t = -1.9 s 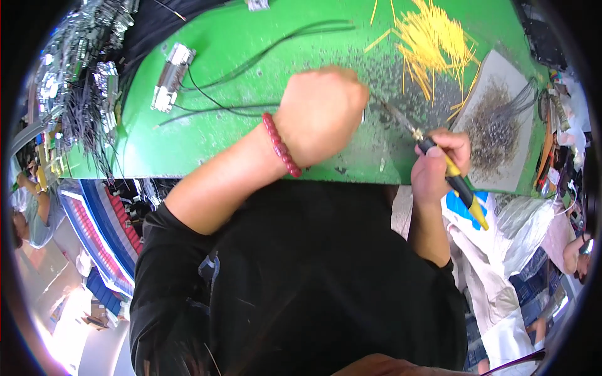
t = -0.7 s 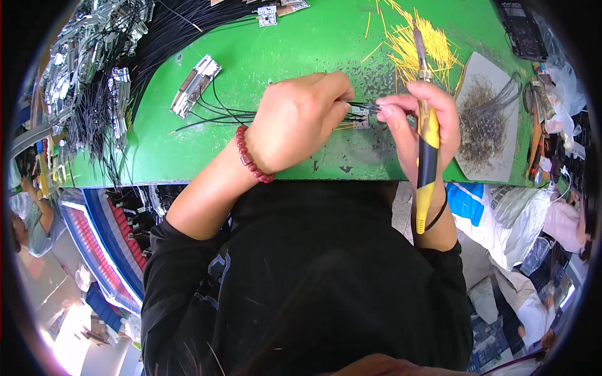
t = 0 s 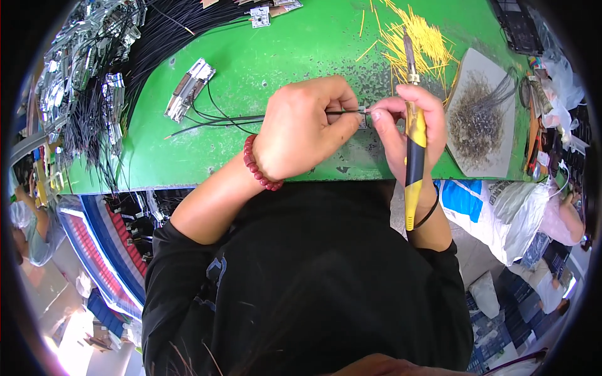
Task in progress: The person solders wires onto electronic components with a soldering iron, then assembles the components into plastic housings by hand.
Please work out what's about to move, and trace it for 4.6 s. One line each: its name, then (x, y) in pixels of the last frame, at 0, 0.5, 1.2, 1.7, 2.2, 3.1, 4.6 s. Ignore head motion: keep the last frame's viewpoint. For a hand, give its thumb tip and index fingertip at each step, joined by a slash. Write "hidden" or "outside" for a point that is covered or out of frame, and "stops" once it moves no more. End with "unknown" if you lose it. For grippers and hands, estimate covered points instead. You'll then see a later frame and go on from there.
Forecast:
yellow and black soldering iron: (416, 134) (415, 143) (423, 129) (369, 123) (459, 162) (493, 180) (417, 172)
silver component with black wires: (189, 90) (189, 90) (191, 89) (192, 88) (195, 84) (219, 75) (195, 85)
left hand: (348, 114)/(344, 109) (347, 114)/(343, 111) (345, 125)/(343, 122) (348, 126)/(346, 123) (339, 124)/(340, 122) (334, 125)/(337, 122) (341, 121)/(342, 120)
right hand: (375, 111)/(396, 85) (374, 120)/(397, 98) (388, 112)/(390, 91) (358, 118)/(349, 96) (465, 164)/(447, 125) (485, 155)/(490, 150) (395, 162)/(405, 151)

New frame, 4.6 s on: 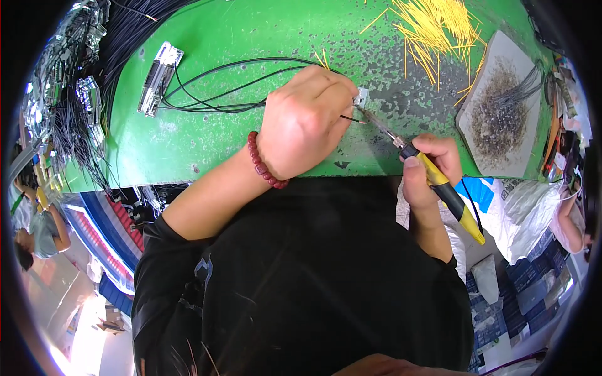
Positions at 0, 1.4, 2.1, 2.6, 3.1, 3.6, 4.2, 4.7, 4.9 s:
yellow and black soldering iron: (430, 172) (433, 167) (433, 146) (423, 127) (424, 130) (413, 125) (449, 154) (442, 163) (440, 162)
left hand: (341, 106)/(342, 106) (340, 96)/(343, 92) (343, 96)/(343, 91) (344, 95)/(344, 89) (350, 99)/(348, 90) (345, 101)/(340, 95) stops
right hand: (404, 159)/(417, 145) (409, 153)/(418, 140) (393, 114)/(403, 92) (382, 98)/(397, 71) (383, 101)/(399, 80) (372, 99)/(386, 72) (437, 139)/(431, 94) (418, 144)/(428, 133) (414, 143)/(425, 133)

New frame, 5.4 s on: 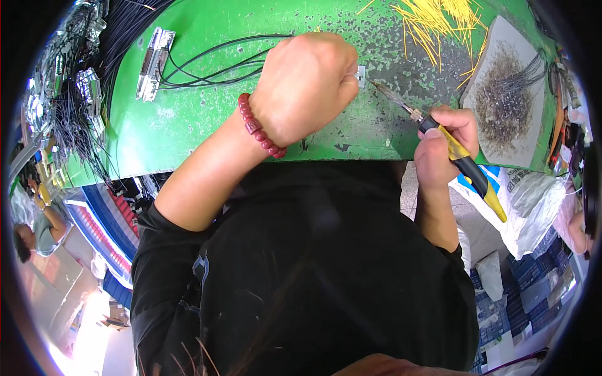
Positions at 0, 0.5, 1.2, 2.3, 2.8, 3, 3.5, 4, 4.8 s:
yellow and black soldering iron: (450, 144) (449, 144) (447, 143) (446, 140) (452, 150) (506, 133) hidden hidden (554, 121)
left hand: (343, 75)/(337, 72) (341, 76)/(337, 73) (346, 72)/(338, 67) (344, 72)/(334, 68) (338, 75)/(332, 72) (341, 87)/(342, 83) (295, 74)/(296, 62) (368, 90)/(371, 81) unknown
right hand: (426, 128)/(435, 117) (430, 131)/(438, 119) (427, 129)/(435, 116) (425, 126)/(436, 115) (427, 113)/(432, 82) (499, 85)/(496, 68) unknown

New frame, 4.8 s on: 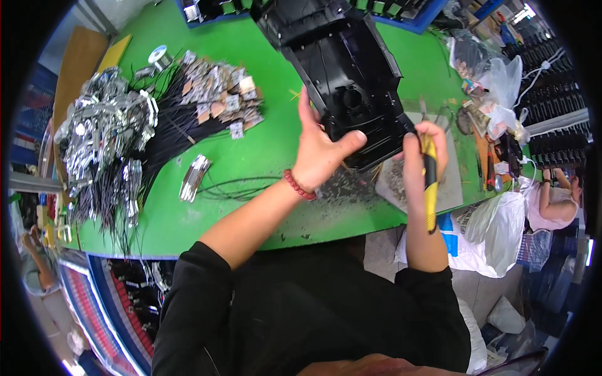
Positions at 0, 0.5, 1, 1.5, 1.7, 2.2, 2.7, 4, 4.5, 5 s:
yellow and black soldering iron: (429, 162) (365, 165) (318, 143) (327, 146) (363, 186) (345, 203) (348, 207) (354, 208) stops
black plastic housing: (340, 80) (279, 141) (274, 147) (274, 151) (269, 159) stops
left hand: (358, 133)/(305, 87) (254, 149)/(261, 108) (259, 139)/(254, 141) (312, 196)/(308, 192) (313, 194)/(310, 193) (312, 200)/(311, 199) (311, 199)/(309, 197) stops
right hand: (410, 132)/(416, 123) (340, 147)/(338, 138) (302, 134)/(288, 122) (306, 129)/(298, 115) (332, 171)/(337, 153) (319, 196)/(324, 179) (318, 198)/(327, 183) (324, 199)/(339, 180) (327, 200)/(337, 184) (332, 198)/(339, 183)

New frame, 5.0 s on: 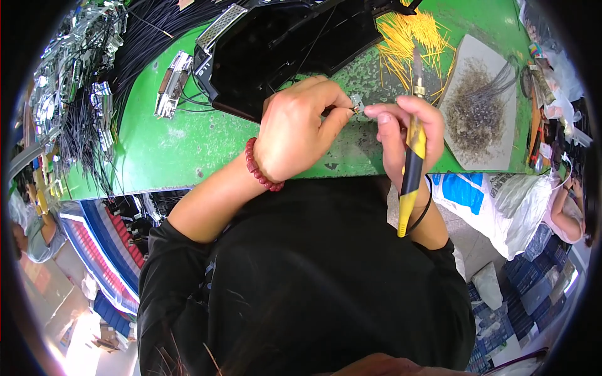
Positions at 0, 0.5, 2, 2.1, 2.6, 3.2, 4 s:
yellow and black soldering iron: (415, 144) (403, 131) (435, 151) (447, 159) (487, 179) (494, 173) (427, 161)
silver component with black wires: (173, 86) (172, 84) (180, 81) (183, 78) hidden hidden (184, 79)
right hand: (379, 119)/(395, 100) (357, 111)/(381, 81) (411, 128)/(416, 103) (434, 147)/(431, 108) (480, 159)/(487, 152) (488, 148)/(493, 145) (403, 146)/(412, 136)

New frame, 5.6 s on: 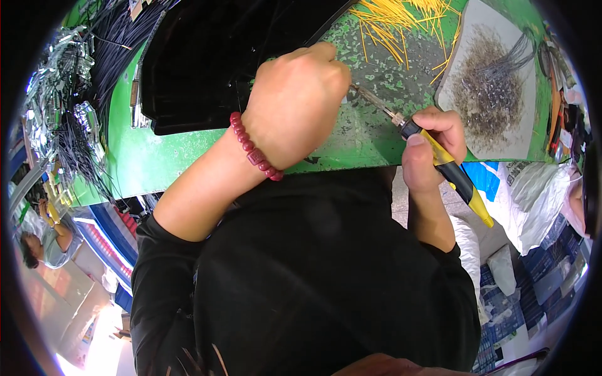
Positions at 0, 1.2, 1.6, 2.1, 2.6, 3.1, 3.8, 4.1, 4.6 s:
yellow and black soldering iron: (435, 152) (424, 160) (437, 155) (442, 153) (403, 168) (410, 165) (385, 172) (385, 170) (407, 162)
right hand: (409, 134)/(419, 121) (396, 141)/(412, 125) (411, 134)/(428, 122) (416, 136)/(428, 122) (374, 153)/(396, 139) (381, 146)/(405, 135) (365, 154)/(375, 153) (368, 149)/(374, 150) (387, 144)/(397, 137)

